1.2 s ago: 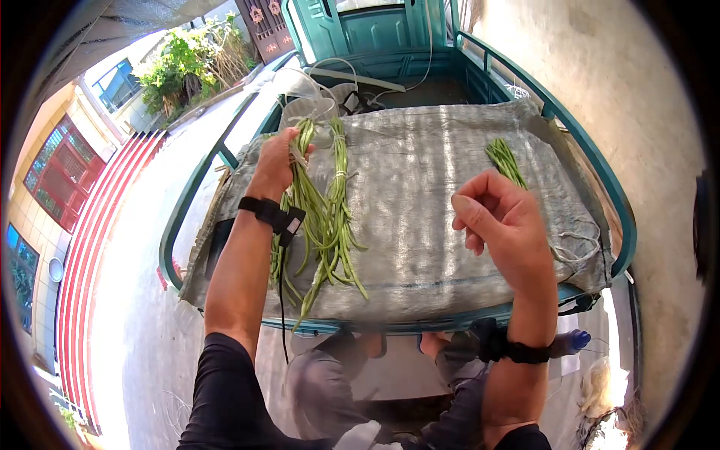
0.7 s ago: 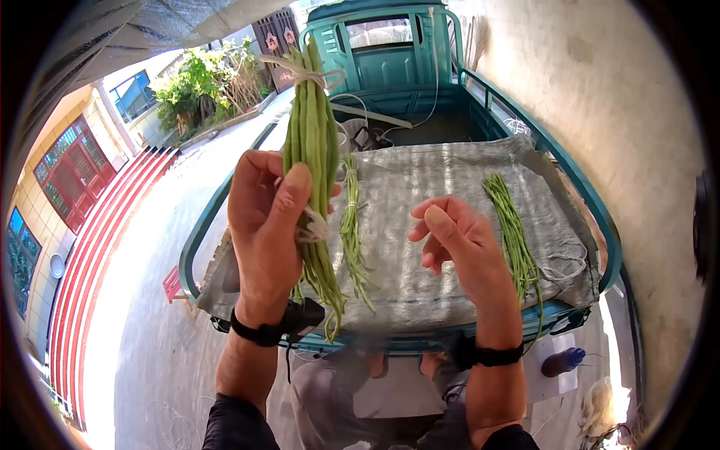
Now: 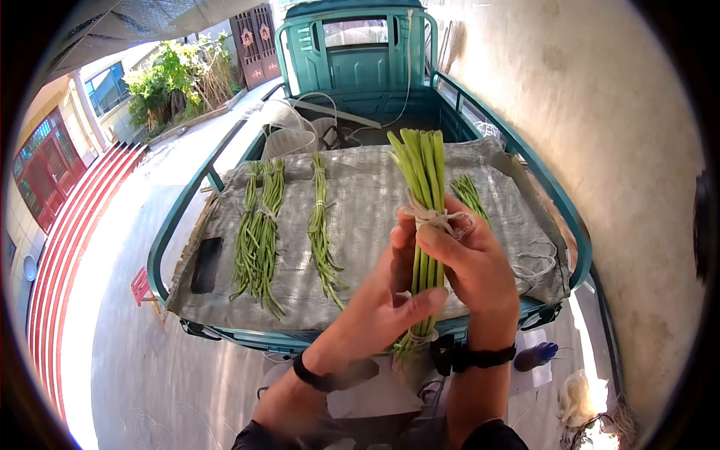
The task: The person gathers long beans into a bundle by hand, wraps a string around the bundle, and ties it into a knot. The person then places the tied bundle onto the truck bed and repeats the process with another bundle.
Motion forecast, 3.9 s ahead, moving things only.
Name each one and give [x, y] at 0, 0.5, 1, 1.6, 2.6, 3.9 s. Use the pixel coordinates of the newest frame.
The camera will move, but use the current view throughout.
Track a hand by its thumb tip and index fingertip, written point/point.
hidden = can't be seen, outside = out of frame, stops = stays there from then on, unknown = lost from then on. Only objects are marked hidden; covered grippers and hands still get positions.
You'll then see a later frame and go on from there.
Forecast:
thick tied bundle of long green beans: [426, 245] [390, 241] [332, 263] [323, 268] stops
left hand: [440, 284]/[426, 237] [396, 230]/[416, 225] [308, 205]/[331, 211] [304, 211]/[324, 217] [288, 213]/[310, 216] [296, 215]/[319, 220]
right hand: [425, 227]/[410, 205] [412, 207]/[384, 198] [376, 256]/[375, 248] [334, 289]/[343, 283] [338, 285]/[343, 275] [337, 283]/[339, 285]

